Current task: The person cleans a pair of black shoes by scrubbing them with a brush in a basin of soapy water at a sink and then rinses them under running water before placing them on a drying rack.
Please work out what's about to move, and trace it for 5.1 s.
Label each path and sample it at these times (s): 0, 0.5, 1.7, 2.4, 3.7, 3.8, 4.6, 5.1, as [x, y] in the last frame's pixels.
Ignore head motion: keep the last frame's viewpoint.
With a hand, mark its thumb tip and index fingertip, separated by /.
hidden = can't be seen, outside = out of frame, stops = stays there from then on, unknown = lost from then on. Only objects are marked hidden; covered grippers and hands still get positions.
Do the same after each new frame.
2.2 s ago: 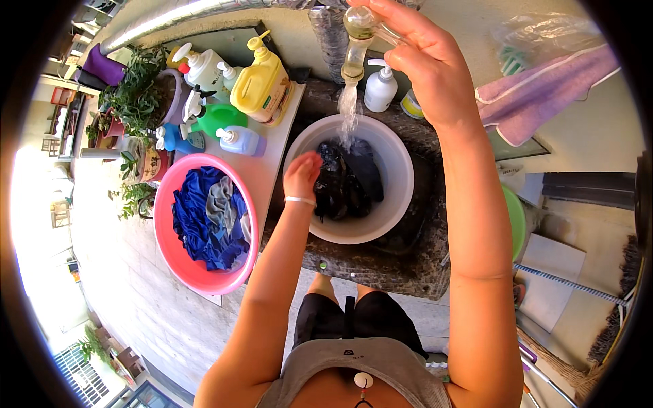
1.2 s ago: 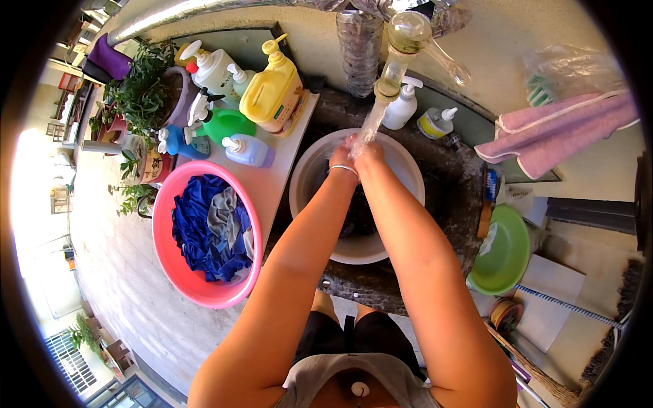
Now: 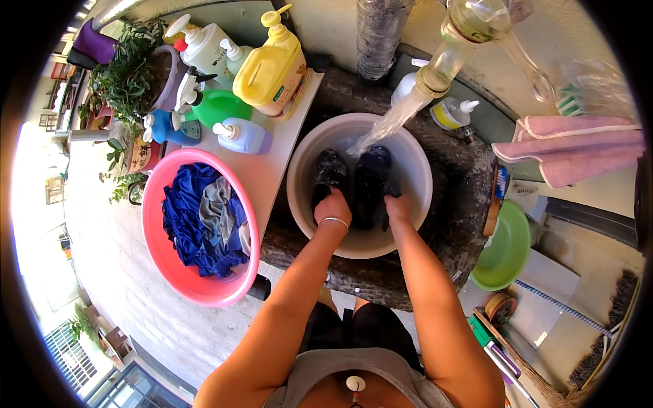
black patterned sneaker: [330, 178] [335, 181] [341, 184] [342, 174] [340, 186] [341, 182] [346, 173] [345, 182]
black patterned sneaker: [370, 182] [370, 182] [370, 182] [370, 182] [383, 194] [383, 190] [377, 182] [384, 189]
dark gray insoles: [392, 194] [397, 197] [407, 203] [421, 223] [421, 223] [421, 223] [421, 223] [410, 188]
left hand: [345, 205]/[336, 195] [357, 204]/[354, 196] [357, 236]/[348, 220] [329, 170]/[345, 159] [332, 177]/[337, 167] [334, 174]/[337, 164] [351, 163]/[347, 152] [353, 183]/[345, 170]
right hand: [383, 197]/[389, 196] [399, 211]/[405, 202] [393, 212]/[404, 192] [388, 232]/[385, 224] [383, 174]/[376, 174] [384, 168]/[378, 168] [377, 149]/[372, 144] [377, 175]/[379, 169]

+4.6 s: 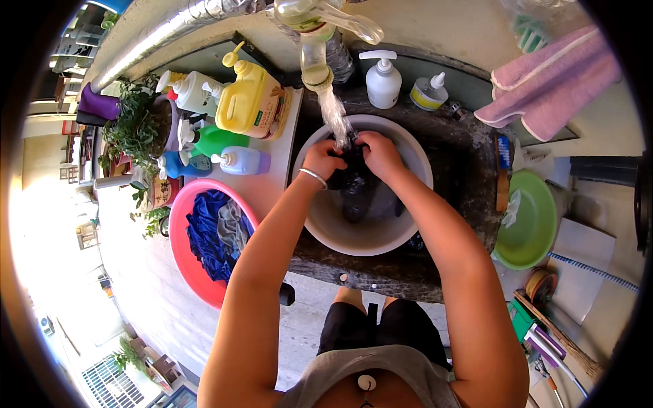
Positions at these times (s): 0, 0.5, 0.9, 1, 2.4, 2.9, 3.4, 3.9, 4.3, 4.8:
black patterned sneaker: [342, 175] [347, 184] [334, 187] [324, 191] [332, 192] [332, 195] [331, 199] [331, 200] [332, 190] [365, 201]
black patterned sneaker: [358, 177] [369, 182] [339, 211] [333, 216] [349, 215] [351, 216] [351, 220] [352, 221] [366, 199] [385, 176]
dark gray insoles: [367, 204] [383, 176] [389, 166] [389, 166] [374, 168] [347, 176] [333, 193] [331, 188] [299, 222] [324, 178]
left hand: [344, 165]/[339, 156] [353, 184]/[345, 172] [326, 207]/[323, 199] [317, 214]/[315, 204] [334, 220]/[331, 213] [335, 219]/[334, 213] [335, 227]/[335, 220] [335, 225]/[334, 218] [318, 191]/[347, 193] [353, 154]/[357, 154]
right hand: [366, 146]/[361, 143] [374, 171]/[376, 166] [390, 188]/[389, 182] [394, 197]/[395, 194] [391, 173]/[395, 168] [390, 172]/[386, 162] [384, 176]/[384, 164] [388, 164]/[385, 161] [363, 209]/[350, 203] [407, 106]/[395, 73]

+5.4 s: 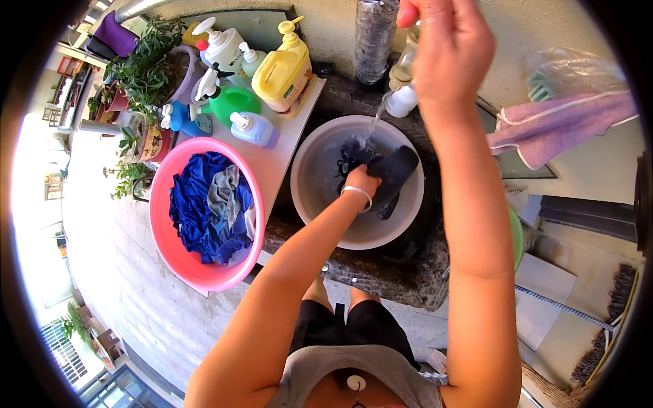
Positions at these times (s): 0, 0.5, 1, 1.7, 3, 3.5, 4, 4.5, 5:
white plastic basin: [357, 183] [359, 181] [369, 188] [409, 215] [461, 275] [370, 351] [294, 355] [306, 280] [317, 254]
black patterned sneaker: [353, 161] [332, 188] [314, 195] [331, 210] [335, 247] [282, 347] [239, 360] [258, 327] [242, 311]
black patterned sneaker: [382, 202] [353, 208] [341, 212] [358, 218] [367, 260] [332, 368] [276, 367] [286, 329] [267, 311]
dark gray insoles: [392, 172] [365, 216] [356, 228] [371, 235] [377, 305] [299, 402] outside [289, 369] [276, 351]
left hand: [377, 179]/[367, 168] [349, 230]/[340, 216] [337, 241]/[327, 230] [346, 251]/[341, 240] [346, 302]/[343, 294] [270, 389]/[275, 386] [251, 403]/[252, 399] [273, 366]/[272, 361] [256, 349]/[256, 343]
right hand: outside [409, 209]/[416, 204] [408, 203]/[410, 193] [442, 237]/[446, 226] [481, 295]/[488, 291] [421, 357]/[433, 342] [340, 345]/[340, 336] [343, 292]/[345, 286] [339, 263]/[339, 261]

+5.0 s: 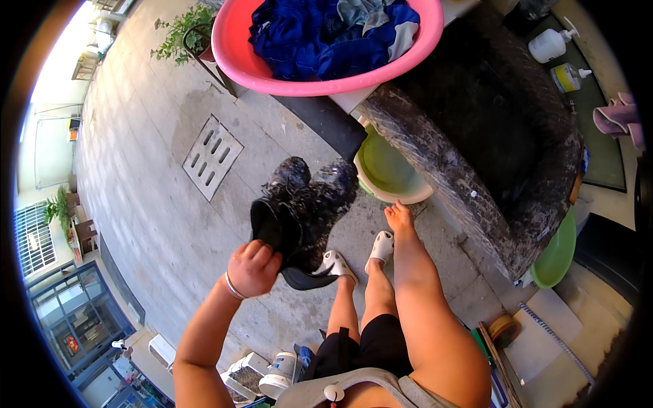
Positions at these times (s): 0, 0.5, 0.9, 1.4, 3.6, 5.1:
black patterned sneaker: [280, 196] [179, 240] [140, 309] [190, 359] [212, 395] [156, 368]
black patterned sneaker: [321, 207] [194, 234] [150, 309] [196, 354] [209, 388] [154, 363]
dark gray insoles: [308, 278] [212, 269] [159, 303] [199, 351] [212, 385] [152, 357]
left hand: [274, 267]/[279, 257] [187, 271]/[184, 268] [150, 326]/[149, 324] [195, 372]/[195, 370] [214, 397]/[217, 398] [156, 368]/[158, 369]
right hand: [397, 201]/[395, 200] [443, 300]/[442, 295] [487, 351]/[483, 351] [522, 314]/[520, 310] [60, 278]/[59, 274] [70, 328]/[72, 329]

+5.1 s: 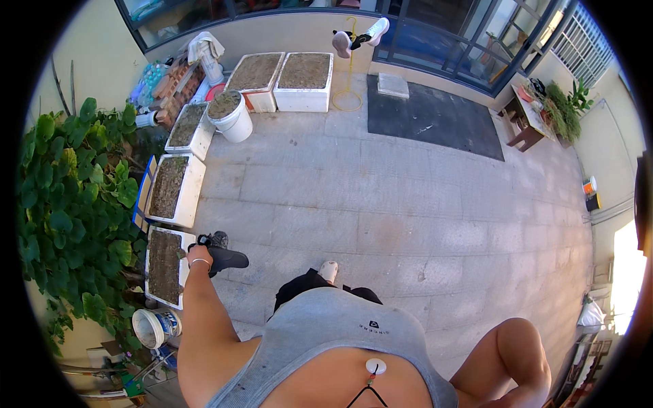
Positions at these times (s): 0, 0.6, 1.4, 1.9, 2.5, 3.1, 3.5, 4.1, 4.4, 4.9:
black patterned sneaker: [209, 241] [244, 153] [301, 105] [302, 103] [317, 133] [318, 126] [320, 117] [318, 155] [330, 173] [343, 191]
black patterned sneaker: [219, 241] [258, 155] [311, 104] [311, 101] [322, 129] [327, 121] [331, 112] [323, 146] [332, 162] [342, 178]
dark gray insoles: [229, 260] [263, 176] [319, 120] [329, 113] [348, 137] [349, 129] [350, 122] [348, 150] [359, 164] [369, 176]
yellow shoe drying rack: [351, 49] [351, 49] [351, 49] [350, 50] [352, 53] [350, 54] [352, 53] [331, 61] [306, 72] [277, 84]
left hand: [205, 254]/[203, 253] [241, 166]/[238, 165] [300, 115]/[299, 115] [312, 111]/[309, 110] [333, 140]/[329, 140] [334, 133]/[331, 132] [336, 126]/[333, 125] [337, 158]/[333, 159] [350, 175]/[346, 176] [363, 191]/[359, 191]
right hand: [498, 372]/[485, 361] [531, 135]/[518, 131] [429, 41]/[427, 43] [357, 24]/[357, 21] [349, 24]/[350, 27] [347, 26]/[348, 28] [350, 26]/[352, 28] [325, 31]/[326, 33] [303, 41]/[303, 42] [269, 56]/[269, 56]

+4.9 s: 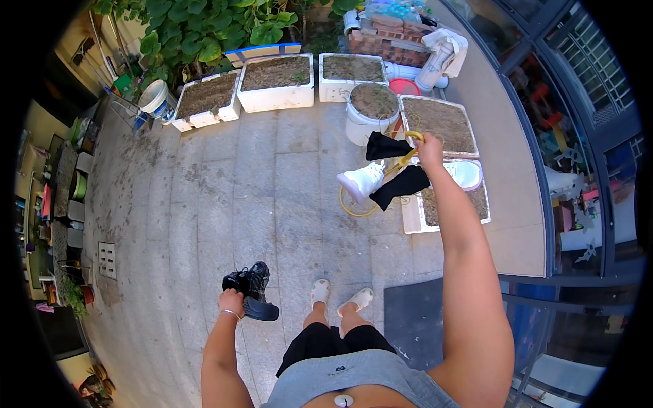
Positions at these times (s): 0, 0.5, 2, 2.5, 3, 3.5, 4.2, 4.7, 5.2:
black patterned sneaker: [239, 282] [254, 262] [349, 240] [341, 236] [341, 238] [340, 240] [366, 240] [373, 219] [357, 198]
black patterned sneaker: [257, 279] [276, 260] [391, 238] [410, 198] [417, 200] [405, 194] [401, 197] stops
dark gray insoles: [261, 310] [277, 294] [364, 269] [352, 257] [350, 257] [348, 258] [380, 259] [354, 251] [322, 264]
yellow shoe drying rack: [396, 166] [379, 151] [385, 155] stops
left hand: [239, 304]/[240, 299] [258, 287]/[259, 284] [341, 260]/[356, 247] [336, 257]/[345, 250] [336, 260]/[342, 254] [336, 261]/[341, 255] [356, 265]/[362, 257] [328, 260]/[333, 254] [307, 281]/[310, 274]
right hand: [417, 140]/[419, 139] [403, 140]/[407, 125] [402, 242]/[401, 233] [405, 208]/[431, 192] [412, 210]/[436, 197] [400, 203]/[423, 188] [388, 235]/[367, 233] [371, 229]/[394, 213] [344, 199]/[373, 192]

